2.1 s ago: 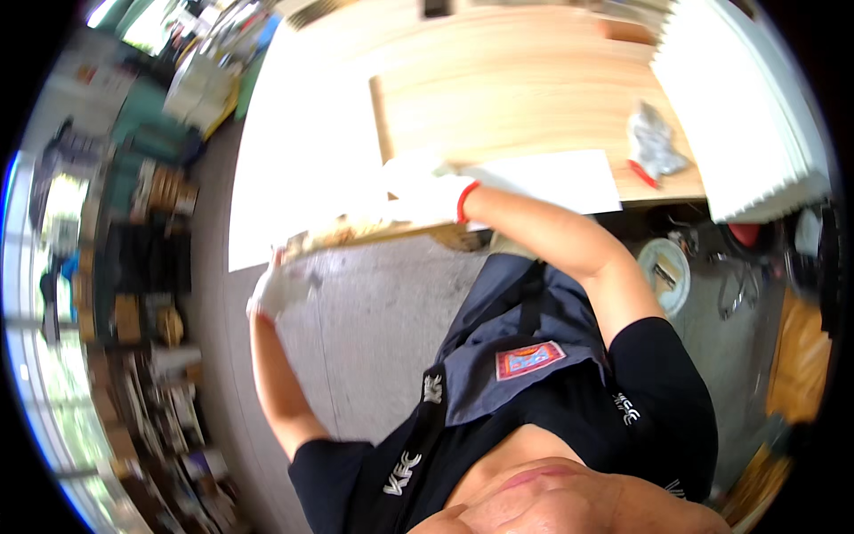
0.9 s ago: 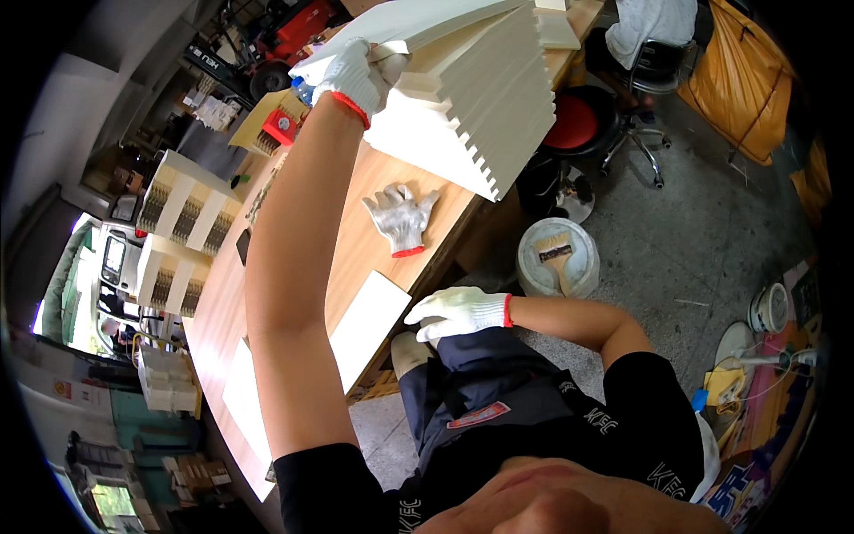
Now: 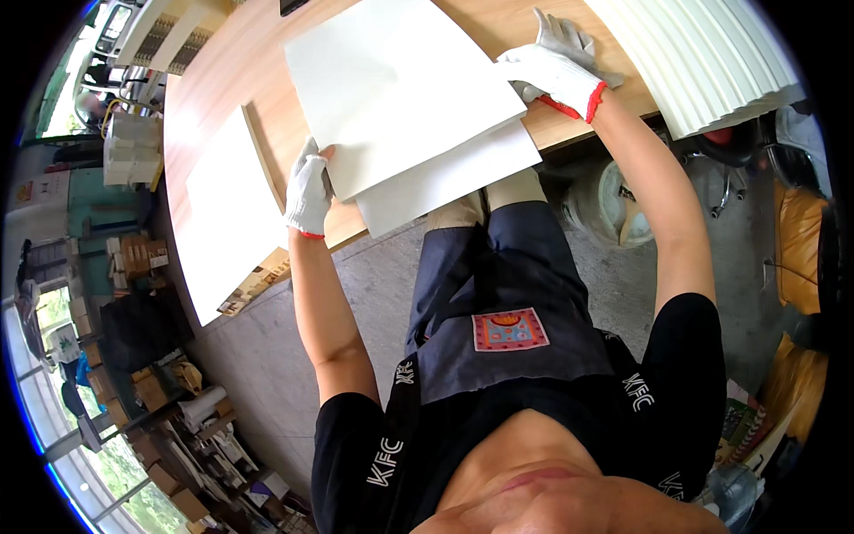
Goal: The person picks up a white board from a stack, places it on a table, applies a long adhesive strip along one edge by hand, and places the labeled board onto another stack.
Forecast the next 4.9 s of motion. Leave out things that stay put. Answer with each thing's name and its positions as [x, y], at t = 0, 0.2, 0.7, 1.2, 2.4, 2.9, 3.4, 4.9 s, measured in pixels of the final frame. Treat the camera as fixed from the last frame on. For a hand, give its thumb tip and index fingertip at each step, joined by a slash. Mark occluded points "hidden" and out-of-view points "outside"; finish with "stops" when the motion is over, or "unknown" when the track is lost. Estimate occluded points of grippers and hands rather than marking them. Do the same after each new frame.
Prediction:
thick white board: [398, 88] [396, 91] [391, 103] [391, 104] [387, 84] stops
long printed paper strip with white back: [451, 184] [451, 184] [451, 184] [451, 184] [451, 184] [435, 182] [436, 174] [429, 141]
loose gray work glove with red cuff: [571, 48] [571, 48] [571, 48] [571, 48] [571, 48] [571, 48] [571, 48] [571, 66]
left hand: [327, 155]/[332, 134] [340, 169]/[321, 159] [380, 209]/[349, 202] [377, 210]/[348, 203] [377, 206]/[348, 197] [386, 207]/[353, 181] [396, 207]/[395, 175] [403, 147]/[433, 115]
right hand: [490, 72]/[496, 72] [494, 78]/[502, 65] [508, 146]/[514, 90] [504, 144]/[512, 86] [510, 136]/[511, 88] [509, 137]/[512, 87] [496, 137]/[487, 97] [574, 57]/[569, 42]

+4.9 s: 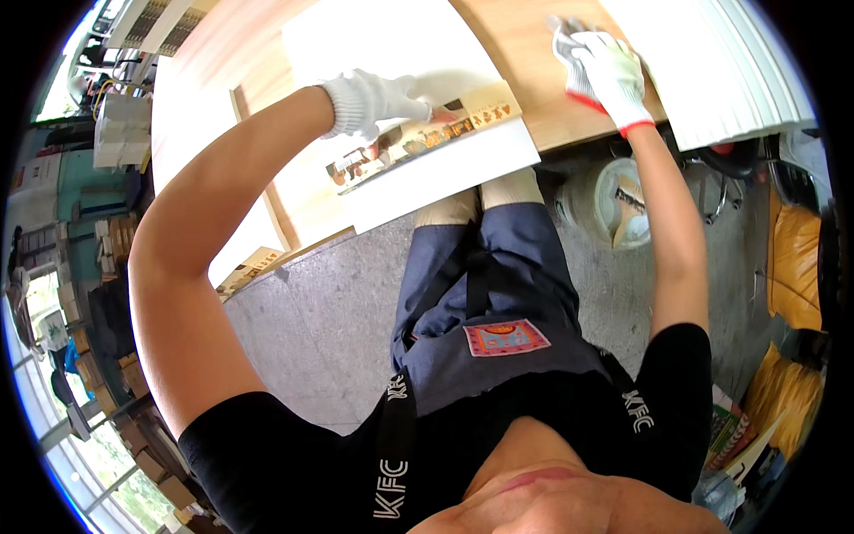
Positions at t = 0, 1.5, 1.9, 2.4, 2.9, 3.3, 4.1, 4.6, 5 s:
thick white board: [387, 56] [387, 56] [387, 56] [386, 75] [362, 58] [304, 121] [205, 239] [196, 218] [196, 218]
long printed paper strip with white back: [424, 136] [409, 152] [423, 141] [419, 138] [415, 114] [353, 197] [239, 284] [227, 289] [227, 289]
loose gray work glove with red cuff: [579, 64] [496, 152] [585, 75] stops
left hand: [395, 141]/[429, 107] [386, 139]/[433, 113] [391, 142]/[428, 117] [350, 189]/[364, 177] [337, 146]/[343, 141] [298, 220]/[292, 208] [220, 275]/[214, 276] [210, 268]/[184, 262] outside
right hand: [583, 55]/[578, 38] [498, 136]/[475, 126] [507, 107]/[485, 79] [523, 94]/[492, 79] [471, 29]/[457, 20] [419, 41]/[402, 31] [259, 170]/[275, 148] [237, 194]/[246, 170] [376, 218]/[384, 186]

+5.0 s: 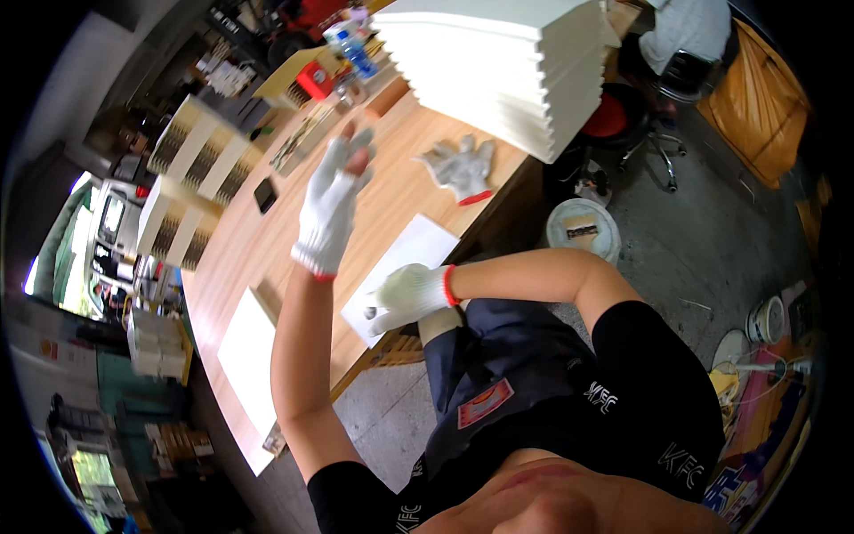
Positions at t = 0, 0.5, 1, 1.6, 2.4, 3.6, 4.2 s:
thick white board: [487, 11] [487, 11] [488, 6] outside [352, 237] [344, 261] [339, 264]
left hand: [356, 167]/[340, 131] [477, 66]/[481, 44] [463, 55]/[465, 41] outside [301, 298]/[296, 275] [370, 341]/[348, 340] [375, 342]/[352, 342]
right hand: [373, 332]/[373, 314] [445, 286]/[444, 276] [476, 288]/[475, 284] [495, 288]/[492, 292] [408, 173]/[402, 171] [443, 250]/[426, 210] [451, 249]/[427, 209]

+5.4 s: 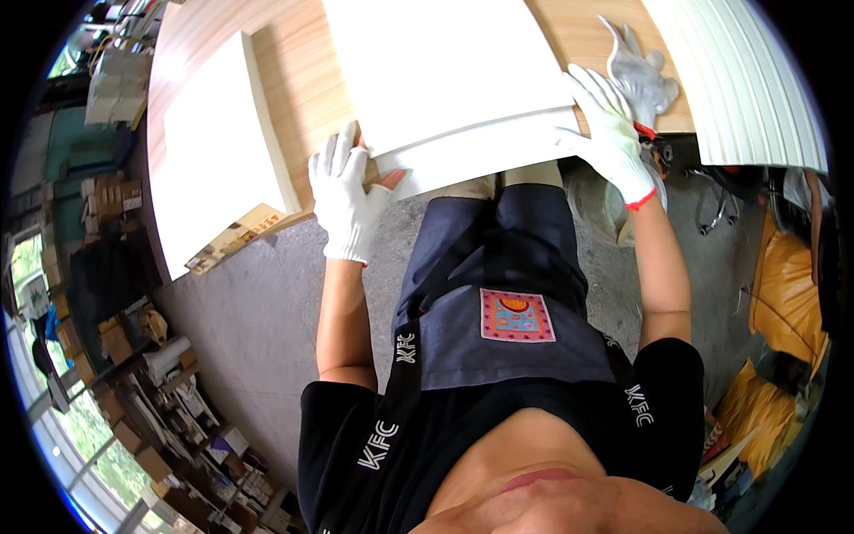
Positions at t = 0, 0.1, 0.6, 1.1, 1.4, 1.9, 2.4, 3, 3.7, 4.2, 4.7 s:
long printed paper strip with white back: [476, 152] [476, 152] [487, 143] [472, 112] [469, 108] [463, 111] [461, 108] [443, 115] [467, 107] [455, 111] [452, 112]
loose gray work glove with red cuff: [639, 80] [639, 80] [639, 80] [639, 80] [639, 80] [639, 80] [639, 80] [540, 119] [367, 185] [570, 124] [546, 141]
left hand: [396, 173]/[365, 152] [397, 172]/[367, 143] [431, 182]/[423, 134] [405, 130]/[406, 122] [397, 117]/[393, 119] [391, 120]/[387, 124] [406, 99]/[469, 96] [436, 108]/[471, 89] [474, 107]/[502, 70] [486, 94]/[460, 76] [425, 115]/[472, 90]
right hand: [553, 132]/[568, 73] [554, 131]/[569, 73] [555, 123]/[567, 71] [518, 94]/[521, 75] [508, 94]/[519, 66] [508, 92]/[521, 72] [517, 82]/[525, 61] [547, 118]/[529, 100] [378, 162]/[372, 156] [555, 111]/[543, 103] [520, 123]/[505, 115]

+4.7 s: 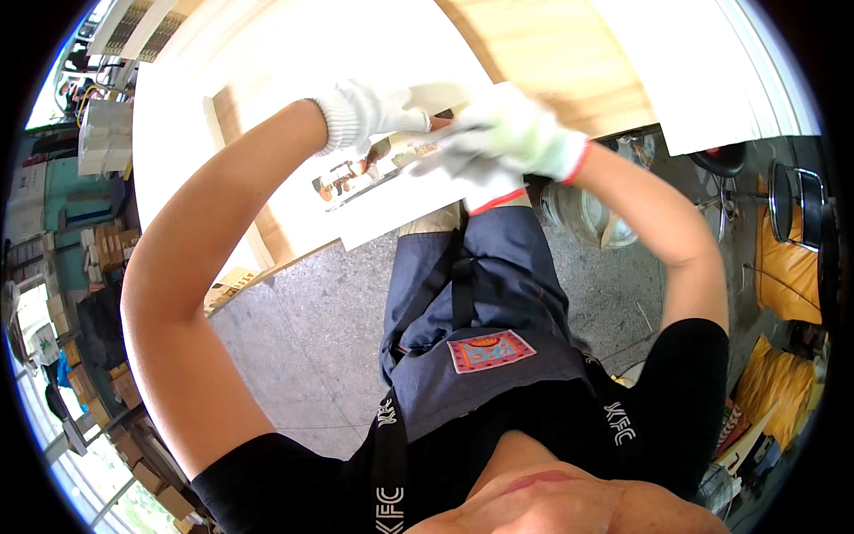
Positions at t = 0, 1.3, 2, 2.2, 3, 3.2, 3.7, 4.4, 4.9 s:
thick white board: [374, 47] [380, 62] [340, 98] [278, 140] [199, 233] [193, 239] [181, 215] stops
long printed paper strip with white back: [398, 152] [408, 139] [371, 168] [313, 234] [219, 297] [219, 298] [212, 310] stops
loose gray work glove with red cuff: [480, 171] [589, 43] stops
left hand: [376, 158]/[420, 123] [333, 172]/[341, 163] [300, 182]/[303, 178] [265, 248]/[264, 233] [194, 286]/[201, 282] [194, 291]/[201, 288] [190, 277]/[164, 273] unknown
right hand: [463, 152]/[447, 147] [520, 70]/[501, 65] [445, 19]/[435, 23] [384, 38]/[375, 33] [239, 155]/[258, 136] [237, 162]/[255, 141] [211, 213]/[218, 184] [473, 242]/[468, 221] [528, 243]/[514, 236]

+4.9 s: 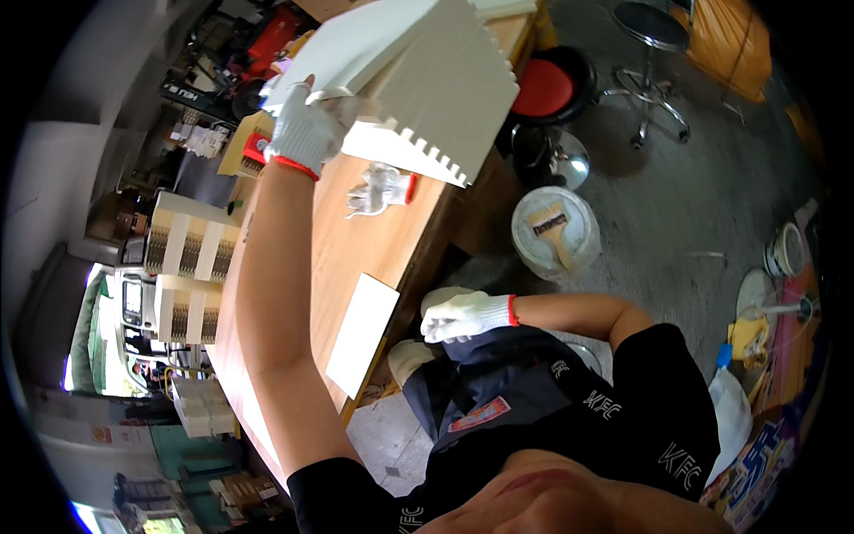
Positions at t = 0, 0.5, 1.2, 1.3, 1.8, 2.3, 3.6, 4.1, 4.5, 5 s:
thick white board: [347, 47] [355, 48] [348, 51] [349, 56] [345, 48] [316, 67] [331, 313] stops
wide wooden glue brush: [551, 230] [558, 225] [468, 22] [450, 50] [497, 221] [544, 229] hidden hidden hidden hidden
left hand: [305, 78]/[328, 83] [307, 104]/[327, 109] [320, 103]/[334, 104] [318, 104]/[332, 104] [303, 91]/[322, 92] [285, 103]/[302, 91] [361, 382]/[337, 380] [363, 380]/[346, 386] stops
right hand: [433, 333]/[434, 334] [565, 226]/[569, 231] [484, 60]/[482, 36] [480, 75]/[480, 50] [514, 259]/[511, 233] [492, 258]/[491, 243] [395, 282]/[379, 252] [402, 292]/[381, 257] [402, 293]/[381, 256] unknown

